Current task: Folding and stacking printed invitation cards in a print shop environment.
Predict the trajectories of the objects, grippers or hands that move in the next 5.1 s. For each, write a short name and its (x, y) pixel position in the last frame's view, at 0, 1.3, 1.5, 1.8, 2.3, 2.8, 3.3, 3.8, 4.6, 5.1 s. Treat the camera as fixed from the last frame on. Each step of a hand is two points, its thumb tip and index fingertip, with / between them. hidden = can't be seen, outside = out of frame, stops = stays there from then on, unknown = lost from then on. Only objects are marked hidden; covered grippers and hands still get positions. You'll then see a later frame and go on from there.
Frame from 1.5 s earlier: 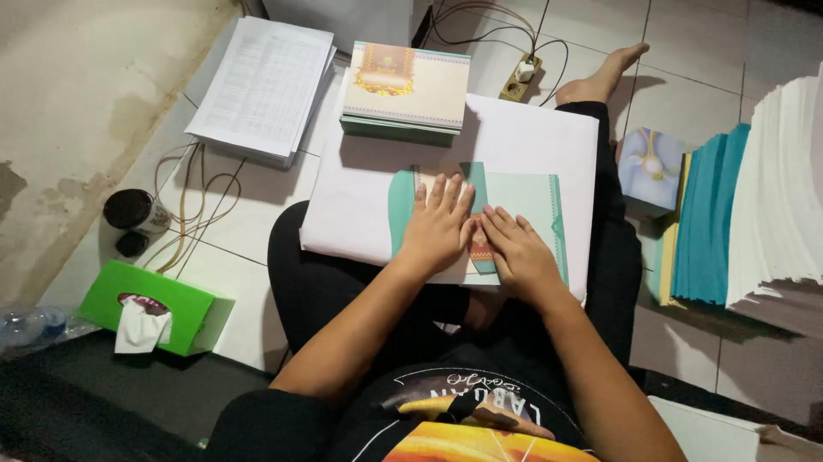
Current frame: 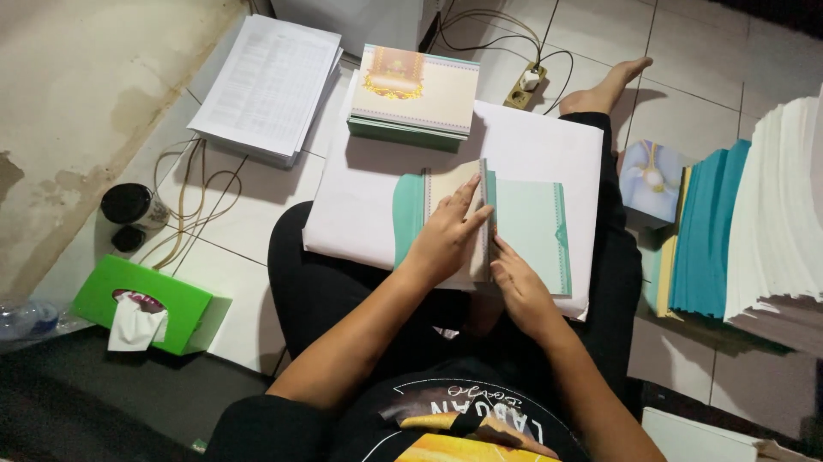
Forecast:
cream and teal invitation card: (460, 221) (460, 229) (454, 238) (455, 228) (443, 81) (417, 88) stops
cream and teal invitation card: (525, 225) (525, 225) (525, 225) (525, 225) (525, 225) (525, 225) (496, 247) (500, 251) (482, 227) (453, 242)
left hand: (466, 222)/(492, 211) (496, 256)/(502, 217) (477, 326)/(503, 253) (457, 273)/(484, 255) (383, 88)/(346, 54) (389, 110)/(363, 80) (498, 298)/(498, 231) (483, 295)/(504, 249) (451, 206)/(485, 214) (477, 233)/(481, 203)
right hand: (496, 261)/(481, 258) (514, 208)/(511, 179) (540, 198)/(531, 177) (533, 211)/(522, 185) (485, 103)/(487, 93) (480, 110)/(517, 95) (547, 272)/(569, 251) (564, 257)/(571, 234) (483, 279)/(479, 235) (496, 280)/(478, 247)

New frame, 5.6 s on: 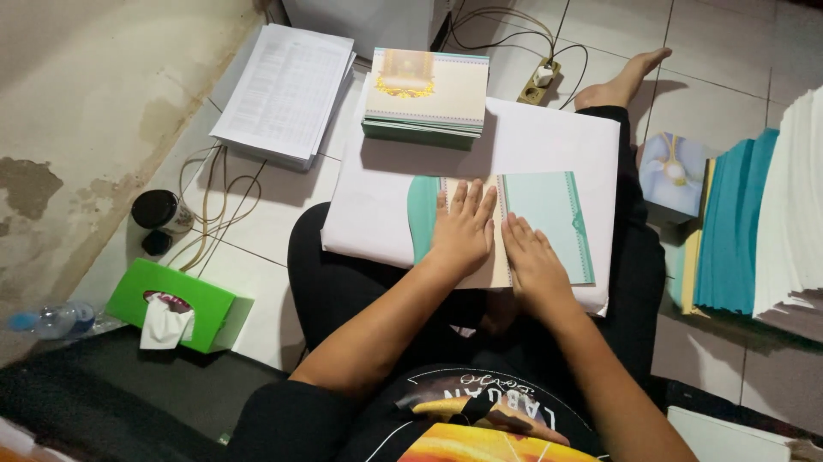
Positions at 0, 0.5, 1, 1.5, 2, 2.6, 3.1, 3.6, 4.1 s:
cream and teal invitation card: (465, 234) (470, 233) (468, 239) (492, 213) (480, 237) (483, 233) (492, 231) (480, 231) (475, 233)
left hand: (492, 223)/(493, 191) (493, 224)/(492, 191) (474, 273)/(513, 221) (468, 185)/(463, 170) (478, 226)/(500, 200) (486, 216)/(487, 193) (487, 223)/(512, 197) (491, 216)/(502, 212) (497, 215)/(495, 183)
right hand: (514, 260)/(502, 224) (512, 226)/(496, 193) (556, 241)/(583, 198) (575, 231)/(555, 207) (520, 242)/(498, 208) (523, 280)/(511, 245) (530, 249)/(548, 207) (507, 264)/(514, 232) (507, 234)/(514, 198)

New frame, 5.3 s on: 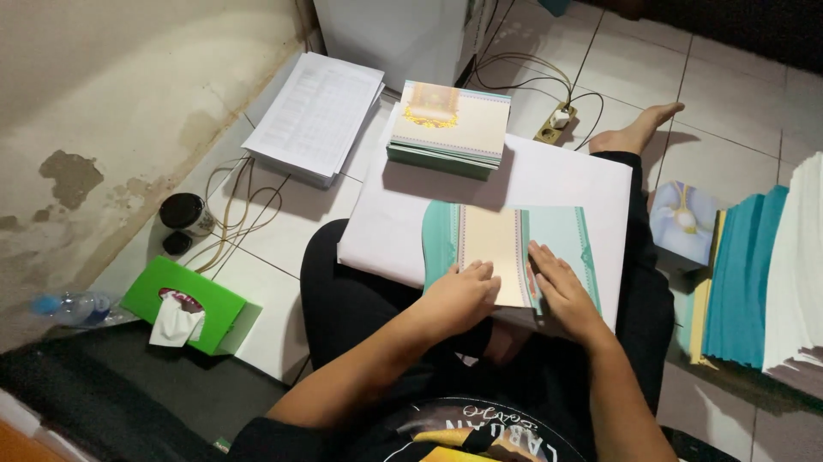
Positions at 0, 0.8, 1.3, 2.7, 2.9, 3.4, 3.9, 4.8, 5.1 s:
cream and teal invitation card: (492, 254) (473, 117) (459, 122) stops
cream and teal invitation card: (557, 237) (557, 237) (557, 237) (518, 256) (519, 255) (516, 257) (508, 251) (482, 256) (481, 257)
left hand: (491, 305)/(498, 282) (454, 154)/(434, 112) (433, 163)/(413, 125) (523, 248)/(524, 221) (534, 267)/(528, 234) (527, 270)/(522, 235) (514, 240)/(511, 254) (500, 242)/(504, 215) (500, 242)/(503, 214)
right hand: (539, 276)/(529, 247) (521, 147)/(529, 126) (505, 163)/(532, 133) (547, 281)/(600, 262) (556, 285)/(603, 255) (556, 278)/(582, 242) (504, 308)/(517, 253) (508, 251)/(516, 220) (504, 283)/(516, 250)

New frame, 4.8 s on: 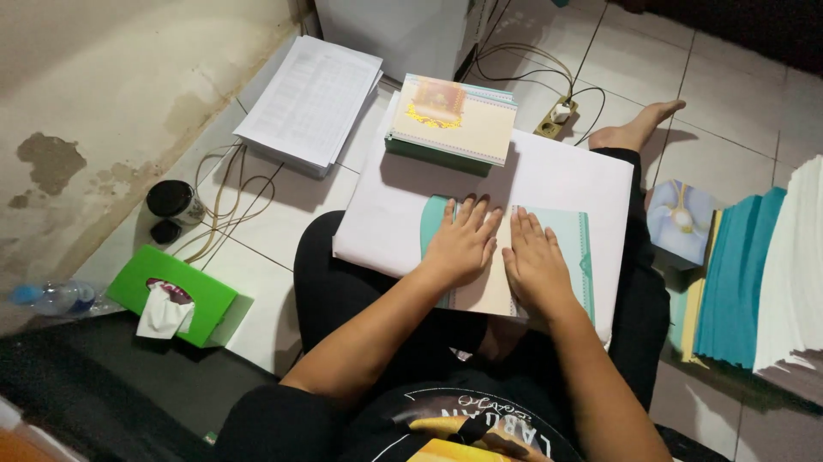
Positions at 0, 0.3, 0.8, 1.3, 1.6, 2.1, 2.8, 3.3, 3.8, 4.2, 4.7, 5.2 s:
cream and teal invitation card: (478, 257) (477, 259) (476, 258) (476, 259) (457, 270) (497, 247) (486, 256) (484, 255) (483, 255) (483, 256) (490, 257) (490, 253)
left hand: (495, 240)/(500, 212) (495, 239)/(499, 211) (495, 237)/(498, 210) (501, 301)/(527, 256) (489, 301)/(507, 262) (464, 208)/(463, 203) (502, 248)/(506, 218) (496, 242)/(504, 215) (495, 242)/(503, 214) (492, 238)/(495, 209) (473, 230)/(485, 212) (504, 246)/(513, 248)
right hand: (503, 249)/(513, 217) (498, 281)/(512, 248) (498, 265)/(511, 231) (573, 253)/(564, 231) (574, 255)/(565, 236) (532, 272)/(536, 243) (512, 273)/(505, 237) (513, 265)/(511, 229) (517, 244)/(511, 209) (507, 307)/(512, 271) (519, 292)/(536, 248) (526, 274)/(524, 256)

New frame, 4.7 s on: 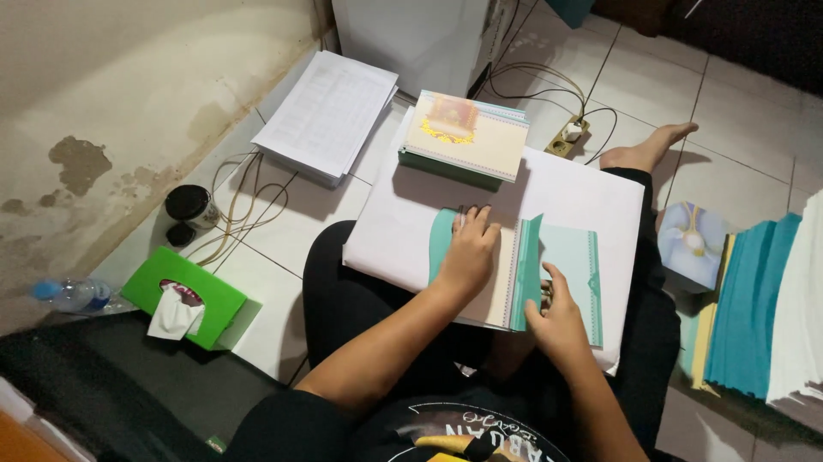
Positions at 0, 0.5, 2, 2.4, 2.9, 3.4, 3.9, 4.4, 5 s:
cream and teal invitation card: (499, 271) (500, 267) (488, 269) (486, 267) (490, 268) (481, 263) (509, 247) (495, 135) (467, 138)
left hand: (483, 244)/(496, 226) (513, 260)/(522, 262) (499, 247)/(504, 217) (498, 246)/(503, 217) (498, 247)/(504, 218) (525, 322)/(537, 277) (476, 279)/(506, 262) (450, 129)/(423, 112) (487, 202)/(478, 167)
right hand: (527, 308)/(545, 264) (535, 290)/(533, 271) (515, 265)/(515, 233) (513, 286)/(514, 252) (513, 241)/(516, 215) (552, 271)/(555, 239) (537, 275)/(567, 229) (545, 162)/(548, 148) (547, 216)/(574, 191)

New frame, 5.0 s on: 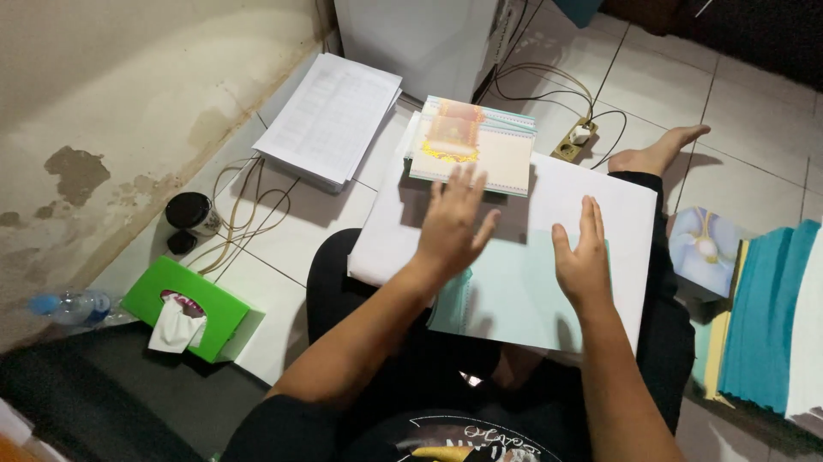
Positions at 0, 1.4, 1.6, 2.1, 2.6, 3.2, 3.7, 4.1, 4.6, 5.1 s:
cream and teal invitation card: (514, 287) (530, 279) (532, 279) (498, 279) (501, 279) (502, 285) (500, 286) (496, 291) (508, 282) (507, 284)
left hand: (495, 213)/(486, 176) (530, 321)/(541, 293) (524, 320)/(542, 297) (522, 261)/(529, 234) (524, 264)/(526, 237) (538, 260)/(548, 231) (538, 287)/(555, 260) (529, 297)/(531, 274) (497, 254)/(487, 204) (528, 278)/(537, 247)
right hand: (558, 227)/(585, 201) (592, 317)/(594, 278) (582, 312)/(552, 267) (532, 305)/(533, 269) (537, 270)/(532, 236) (541, 337)/(535, 295) (572, 285)/(585, 251) (595, 282)/(599, 253) (553, 299)/(537, 273) (540, 297)/(531, 258)

